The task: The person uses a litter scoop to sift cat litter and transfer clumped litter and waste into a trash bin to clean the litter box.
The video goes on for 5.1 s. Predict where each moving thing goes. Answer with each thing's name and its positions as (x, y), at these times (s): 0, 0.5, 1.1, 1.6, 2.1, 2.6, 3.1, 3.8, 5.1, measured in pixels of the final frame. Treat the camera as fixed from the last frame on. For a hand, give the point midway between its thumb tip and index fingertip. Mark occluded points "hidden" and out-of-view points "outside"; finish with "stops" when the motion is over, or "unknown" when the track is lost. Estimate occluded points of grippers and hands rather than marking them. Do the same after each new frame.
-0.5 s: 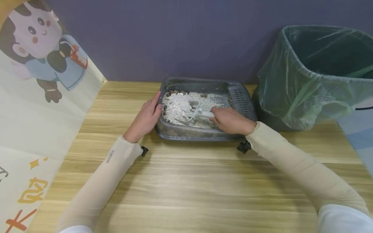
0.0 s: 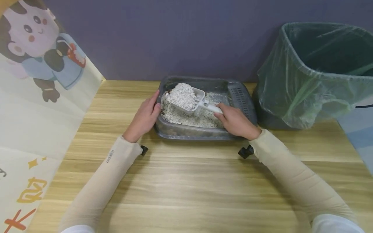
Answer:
white slotted litter scoop: (194, 100) (195, 93) (196, 90) (197, 91) (197, 89) (196, 96) (201, 97) (207, 98) (196, 93)
right hand: (216, 112) (218, 108) (219, 107) (220, 105) (222, 105) (218, 108) (221, 105) (226, 97) (226, 104)

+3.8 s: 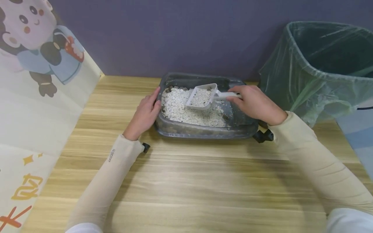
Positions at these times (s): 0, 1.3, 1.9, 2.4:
white slotted litter scoop: (209, 96) (198, 91) (200, 86) (204, 90)

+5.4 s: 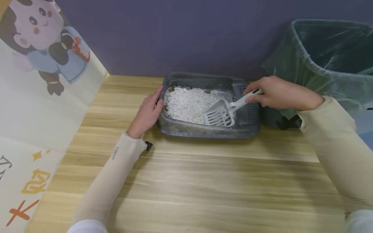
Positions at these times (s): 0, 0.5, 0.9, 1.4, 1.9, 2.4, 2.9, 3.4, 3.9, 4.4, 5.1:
white slotted litter scoop: (226, 111) (196, 117) (194, 114) (191, 102) (193, 97) (196, 91) (195, 86) (199, 82) (199, 98) (201, 98) (203, 92)
right hand: (247, 97) (213, 121) (211, 118) (215, 110) (217, 107) (221, 104) (222, 103) (223, 103) (222, 105) (224, 104) (226, 103)

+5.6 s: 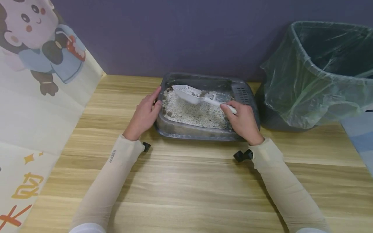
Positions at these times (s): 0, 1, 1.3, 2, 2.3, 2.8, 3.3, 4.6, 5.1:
white slotted litter scoop: (198, 97) (204, 89) (202, 91) (202, 91) (201, 92) (201, 93) (205, 83) hidden hidden
right hand: (224, 105) (229, 100) (227, 102) (227, 101) (227, 103) (225, 103) (234, 97) unknown

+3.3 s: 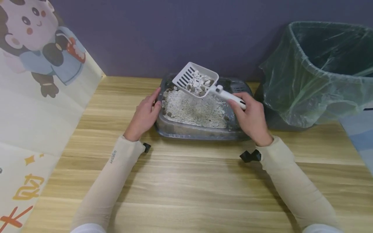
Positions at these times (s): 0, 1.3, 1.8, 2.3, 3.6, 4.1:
white slotted litter scoop: (204, 83) hidden hidden hidden (190, 113) (185, 107)

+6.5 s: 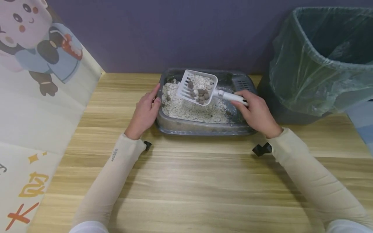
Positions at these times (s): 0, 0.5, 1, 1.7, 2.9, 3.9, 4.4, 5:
white slotted litter scoop: (206, 91) (209, 90) (210, 94) (214, 89) (265, 31) hidden hidden (250, 68)
right hand: (235, 98) (238, 100) (240, 104) (246, 98) (324, 42) unknown

